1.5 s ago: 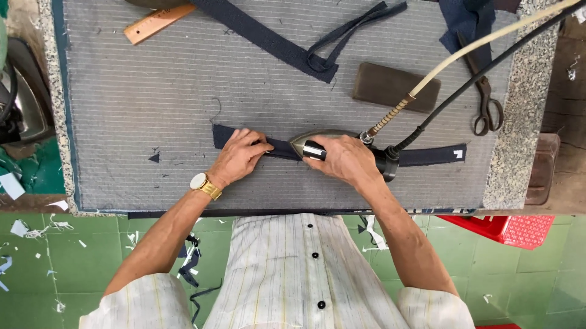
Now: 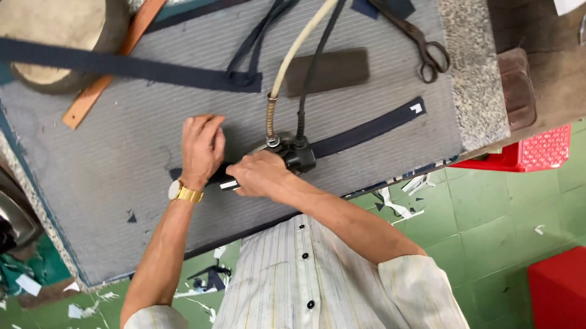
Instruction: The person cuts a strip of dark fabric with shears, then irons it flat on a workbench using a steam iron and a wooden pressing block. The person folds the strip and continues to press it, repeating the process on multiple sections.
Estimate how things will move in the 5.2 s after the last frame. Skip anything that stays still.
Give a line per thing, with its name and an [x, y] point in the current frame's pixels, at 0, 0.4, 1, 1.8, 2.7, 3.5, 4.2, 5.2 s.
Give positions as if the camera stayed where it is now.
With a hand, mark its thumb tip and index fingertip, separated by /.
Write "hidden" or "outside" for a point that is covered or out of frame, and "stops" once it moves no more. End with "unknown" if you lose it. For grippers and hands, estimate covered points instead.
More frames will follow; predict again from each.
steam iron with hose and black cord: [275, 163] [324, 152] [402, 129] [405, 128] [369, 133] [375, 137] [414, 125] [471, 111]
dark wooden pressing block: [327, 72] [327, 72] [313, 92] [288, 159] [262, 166] [259, 166] [278, 164] [327, 74]
left hand: [219, 127]/[224, 118] [313, 106]/[311, 73] [330, 115]/[320, 74] [304, 175]/[300, 139] [274, 182]/[267, 144] [275, 183]/[266, 146] [298, 181]/[292, 144] [360, 130]/[356, 114]
right hand: [239, 188]/[234, 178] [292, 174]/[288, 162] [370, 150]/[370, 142] [376, 152]/[375, 144] [337, 167]/[335, 148] [345, 165]/[345, 150] [382, 153]/[386, 147] [440, 128]/[441, 117]

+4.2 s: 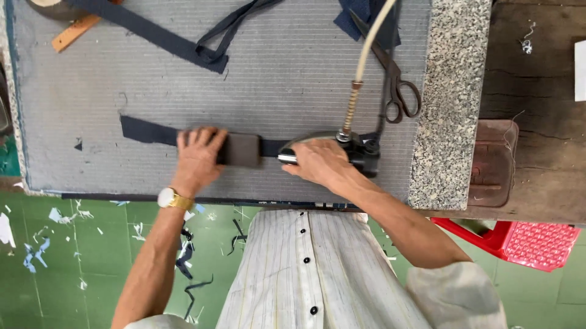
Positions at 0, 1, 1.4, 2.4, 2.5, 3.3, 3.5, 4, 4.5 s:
steam iron with hose and black cord: [331, 154] [391, 161] [350, 162] [194, 149] [192, 150] [168, 139] [156, 135] stops
dark wooden pressing block: [220, 148] [288, 79] stops
navy fabric strip with white mark: [268, 148] [268, 148] [268, 148] [223, 145] [221, 146] [198, 142] [284, 153] [273, 151] [272, 150]
left hand: [222, 169]/[225, 132] [288, 141]/[289, 125] [208, 164]/[208, 151] [139, 138]/[142, 138] [140, 138]/[143, 138] [126, 137]/[140, 136] [123, 136]/[137, 136] [117, 129]/[121, 128] [125, 133]/[125, 135]
right hand: [286, 169]/[299, 165] [352, 166]/[366, 157] [311, 168]/[325, 156] [160, 150]/[185, 144] [159, 151]/[184, 145] [135, 145]/[154, 136] [121, 145]/[139, 135] [123, 143]/[144, 135] [124, 143]/[144, 134]

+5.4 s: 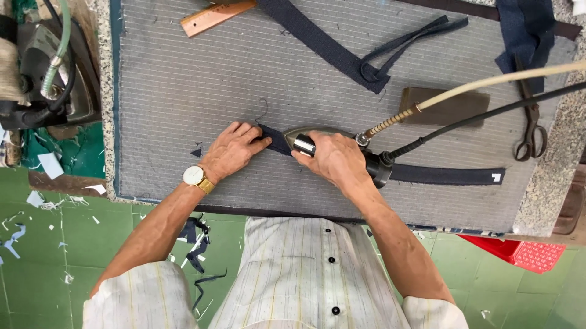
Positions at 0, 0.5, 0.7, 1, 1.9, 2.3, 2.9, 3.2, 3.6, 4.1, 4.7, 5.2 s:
steam iron with hose and black cord: [339, 154] [337, 154] [338, 154] [335, 153] [293, 138] [296, 140] [296, 145] [301, 139] [298, 137] [296, 136] [310, 143] [390, 172]
dark wooden pressing block: [444, 108] [444, 108] [444, 108] [444, 108] [444, 108] [441, 115] [410, 178] [266, 201] [191, 152] [210, 88] [210, 86] [287, 139]
navy fabric strip with white mark: [400, 173] [399, 173] [398, 174] [395, 173] [482, 197] stops
left hand: [256, 144]/[267, 144] [259, 142]/[263, 144] [258, 141]/[260, 145] [256, 144]/[262, 143] [338, 204]/[342, 198] [429, 154]/[438, 118] [391, 206]/[387, 177] [272, 235]/[244, 207] [206, 178]/[165, 154] [220, 112]/[190, 86] [222, 111]/[199, 77] [282, 159]/[295, 136]
right hand: [297, 156]/[308, 145] [296, 156]/[308, 143] [298, 156]/[308, 141] [297, 156]/[305, 140] [254, 140]/[260, 127] [252, 147]/[263, 129] [247, 150]/[266, 126] [250, 144]/[268, 122] [250, 145]/[267, 126] [248, 142]/[262, 121] [263, 156]/[276, 137] [342, 191]/[354, 172]

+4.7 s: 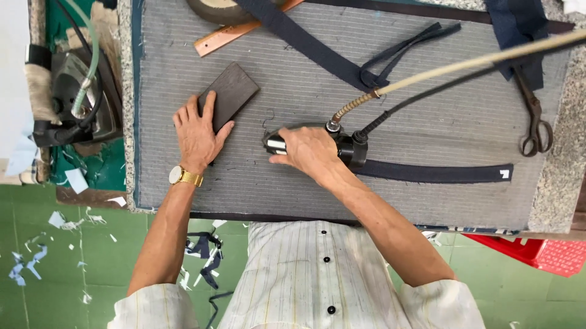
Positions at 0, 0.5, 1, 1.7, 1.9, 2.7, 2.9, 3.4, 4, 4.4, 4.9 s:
steam iron with hose and black cord: [316, 146] [394, 171] [414, 177] [401, 176] [398, 176] [479, 184] [510, 186] [510, 188] [456, 183] [372, 167] [357, 164]
dark wooden pressing block: [222, 101] [299, 147] [298, 150] [280, 144] [278, 144] [296, 153] [345, 166] [373, 172] [328, 165] [209, 121] [207, 121]
navy fabric strip with white mark: [385, 171] [385, 171] [385, 171] [385, 171] [385, 171] [385, 171] [385, 171] [385, 171] [385, 171] [385, 171] [421, 177]
left hand: [233, 122]/[212, 93] [290, 164]/[302, 141] [287, 166]/[305, 138] [274, 167]/[286, 128] [274, 168]/[287, 128] [289, 172]/[308, 137] [336, 181]/[354, 152] [361, 186]/[380, 156] [317, 184]/[334, 149] [245, 148]/[245, 135] [270, 153]/[272, 151]
right hand: [272, 160]/[284, 142] [349, 191]/[360, 173] [368, 191]/[374, 171] [361, 204]/[358, 166] [362, 195]/[359, 170] [441, 201]/[438, 189] [469, 198]/[466, 188] [472, 201]/[469, 183] [421, 197]/[419, 175] [333, 178]/[335, 159] [319, 175]/[324, 155]

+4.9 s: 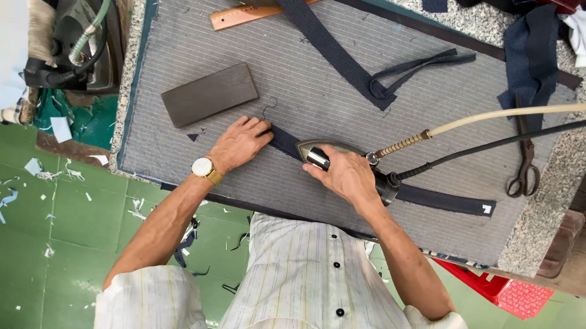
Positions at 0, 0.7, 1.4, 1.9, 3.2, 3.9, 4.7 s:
steam iron with hose and black cord: [350, 168] [348, 168] [343, 164] [312, 146] [296, 135] [325, 164] [406, 196]
dark wooden pressing block: [210, 94] [210, 94] [210, 94] [210, 94] [184, 84] [227, 109] [308, 151]
navy fabric strip with white mark: [408, 194] [407, 193] [405, 191] [486, 215] stops
left hand: [266, 140]/[268, 139] [269, 141]/[269, 141] [266, 142]/[266, 141] [253, 141]/[256, 133] [197, 107]/[171, 78] [233, 133]/[233, 103] [302, 169]/[321, 137]
right hand: [311, 171]/[319, 152] [309, 170]/[319, 152] [307, 164]/[315, 146] [276, 150]/[282, 132] [251, 142]/[265, 118] [284, 179]/[294, 161] [365, 200]/[375, 183]

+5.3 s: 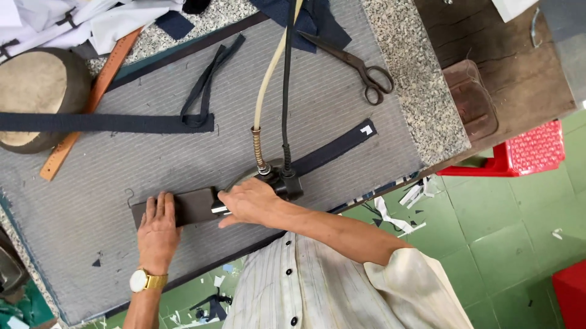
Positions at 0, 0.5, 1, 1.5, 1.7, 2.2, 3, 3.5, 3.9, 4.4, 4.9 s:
steam iron with hose and black cord: [261, 189] [271, 183] [348, 146] [352, 133] [318, 149] [254, 184] [247, 184] [259, 185] [303, 171] [369, 137] [368, 134]
dark wooden pressing block: [176, 210] [176, 210] [177, 209] [177, 210] [176, 211] [178, 210] [174, 210] [176, 211] [209, 202] [275, 179] [276, 180]
left hand: [180, 230]/[168, 195] [178, 227]/[170, 193] [181, 228]/[172, 193] [181, 230]/[170, 195] [180, 231]/[170, 196] [181, 231]/[171, 195] [176, 231]/[166, 195] [181, 231]/[169, 194] [218, 223]/[202, 189] [283, 198]/[269, 164] [283, 197]/[270, 162]
right hand: [221, 230]/[236, 204] [244, 228]/[251, 206] [321, 187]/[320, 163] [329, 172]/[328, 149] [293, 194]/[291, 169] [221, 225]/[222, 201] [213, 226]/[221, 201] [223, 226]/[229, 206] [276, 207]/[278, 194] [339, 170]/[343, 158] [340, 170]/[347, 157]

